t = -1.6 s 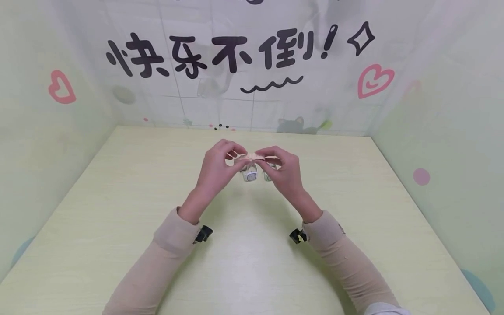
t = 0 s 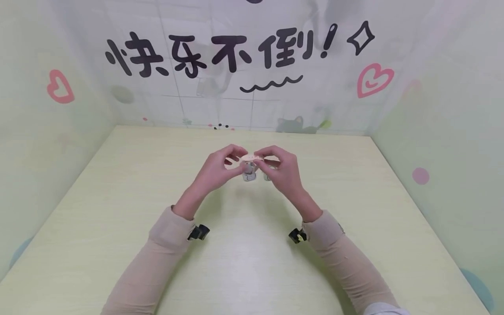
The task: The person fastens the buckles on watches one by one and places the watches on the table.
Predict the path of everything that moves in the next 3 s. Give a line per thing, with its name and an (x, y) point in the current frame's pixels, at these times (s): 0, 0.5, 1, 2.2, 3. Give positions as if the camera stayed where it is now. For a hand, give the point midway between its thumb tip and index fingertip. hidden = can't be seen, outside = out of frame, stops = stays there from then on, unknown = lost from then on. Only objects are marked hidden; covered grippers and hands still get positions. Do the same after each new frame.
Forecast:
watch with pale pink strap: (249, 161) (245, 166) (244, 170) (236, 161) hidden
left hand: (240, 161) (238, 159) (241, 162) (229, 153) unknown

